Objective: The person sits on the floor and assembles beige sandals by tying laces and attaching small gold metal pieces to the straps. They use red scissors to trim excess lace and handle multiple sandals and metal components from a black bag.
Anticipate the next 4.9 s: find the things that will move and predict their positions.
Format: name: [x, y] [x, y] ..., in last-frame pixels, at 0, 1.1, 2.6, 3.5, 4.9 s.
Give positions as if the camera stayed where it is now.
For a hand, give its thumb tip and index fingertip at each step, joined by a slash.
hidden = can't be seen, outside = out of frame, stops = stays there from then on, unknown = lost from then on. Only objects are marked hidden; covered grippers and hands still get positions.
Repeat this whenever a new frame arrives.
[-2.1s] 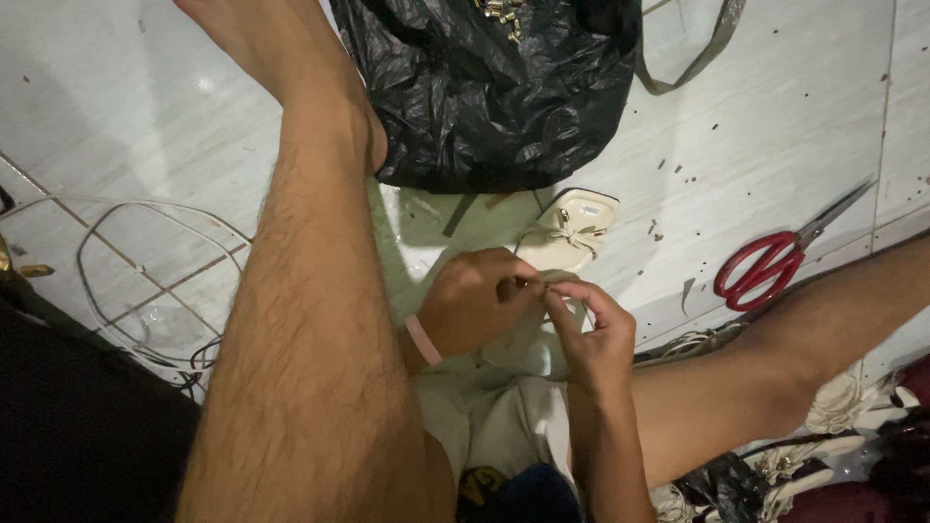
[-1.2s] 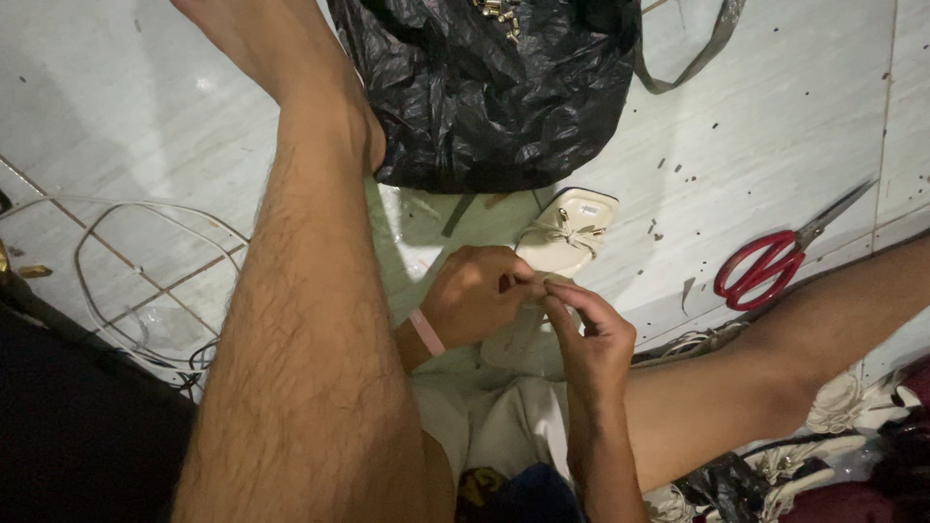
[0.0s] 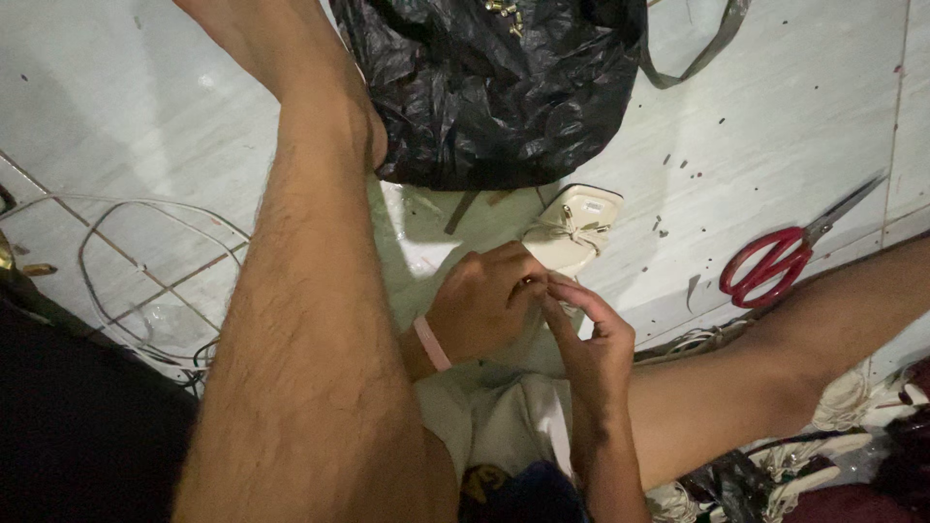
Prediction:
left hand: outside outside [358, 44]/[319, 16] [379, 75]/[347, 44] [412, 122]/[388, 89]

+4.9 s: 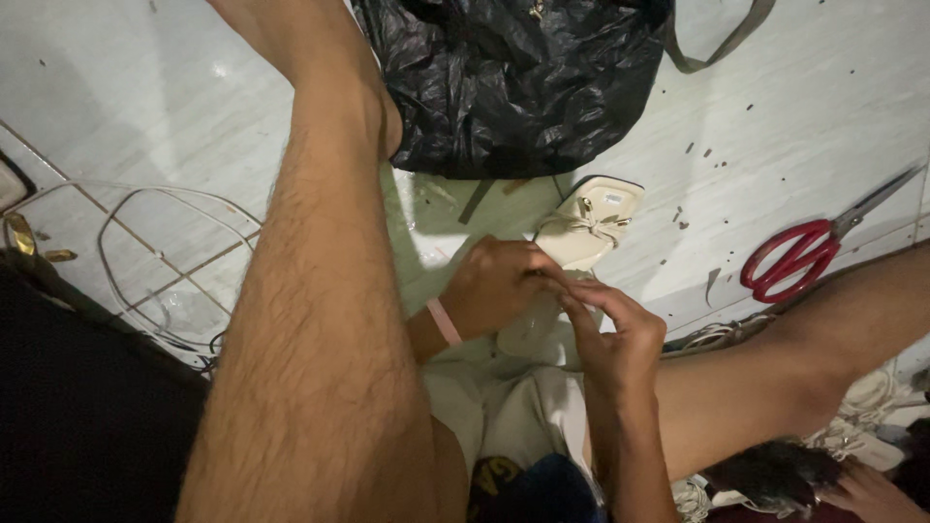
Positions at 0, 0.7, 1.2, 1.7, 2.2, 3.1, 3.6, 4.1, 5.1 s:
beige sandal with laces: [570, 257] [571, 257] [570, 257] [568, 260] [568, 261] [565, 258] [545, 241] stops
left hand: [427, 109]/[403, 76] [443, 135]/[424, 103] [449, 154]/[431, 124] [464, 171]/[450, 142] [474, 182]/[461, 156] [497, 203]/[489, 182] [533, 222]/[525, 202] [538, 234]/[533, 218] [537, 258]/[532, 249]
right hand: [566, 297]/[569, 283] [564, 299]/[576, 284] [564, 288]/[573, 279] [563, 294]/[571, 284] [559, 313]/[582, 270] [672, 214]/[675, 198] [694, 248]/[707, 240] [710, 159]/[717, 161] [583, 293]/[584, 248]

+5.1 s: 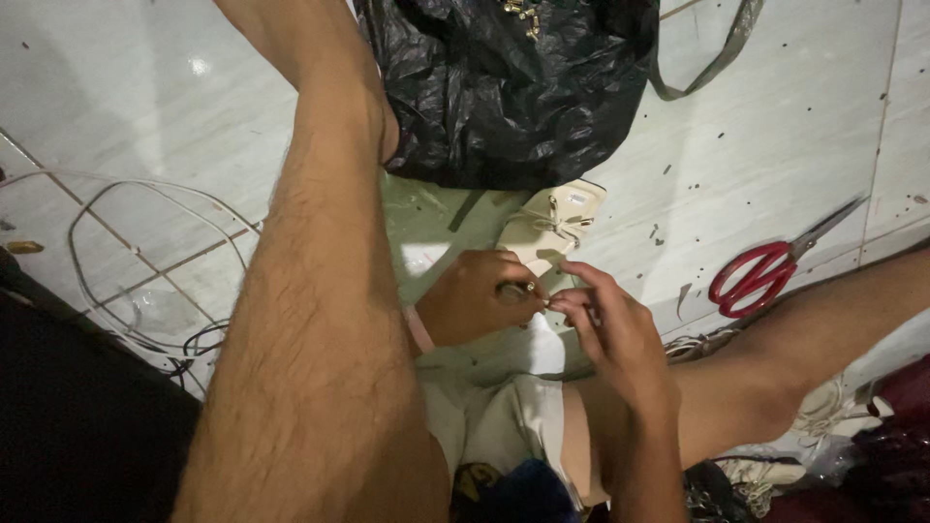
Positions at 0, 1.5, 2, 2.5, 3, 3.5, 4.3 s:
beige sandal with laces: [533, 254] [537, 255] [536, 253] [534, 253] [504, 262] [510, 256] [495, 257]
small gold metal piece: hidden hidden hidden [589, 237] [503, 300] [489, 301] [497, 290]
left hand: [522, 268]/[517, 259] [532, 296]/[526, 295] [537, 299]/[533, 299] [537, 298]/[530, 297] [503, 306]/[512, 292] [495, 301]/[499, 298] [492, 297]/[492, 284]
right hand: [563, 304]/[565, 260] [586, 251]/[588, 250] [523, 31]/[541, 19] [606, 231]/[601, 226] [517, 305]/[518, 291] [502, 308]/[501, 294] [507, 295]/[508, 276]

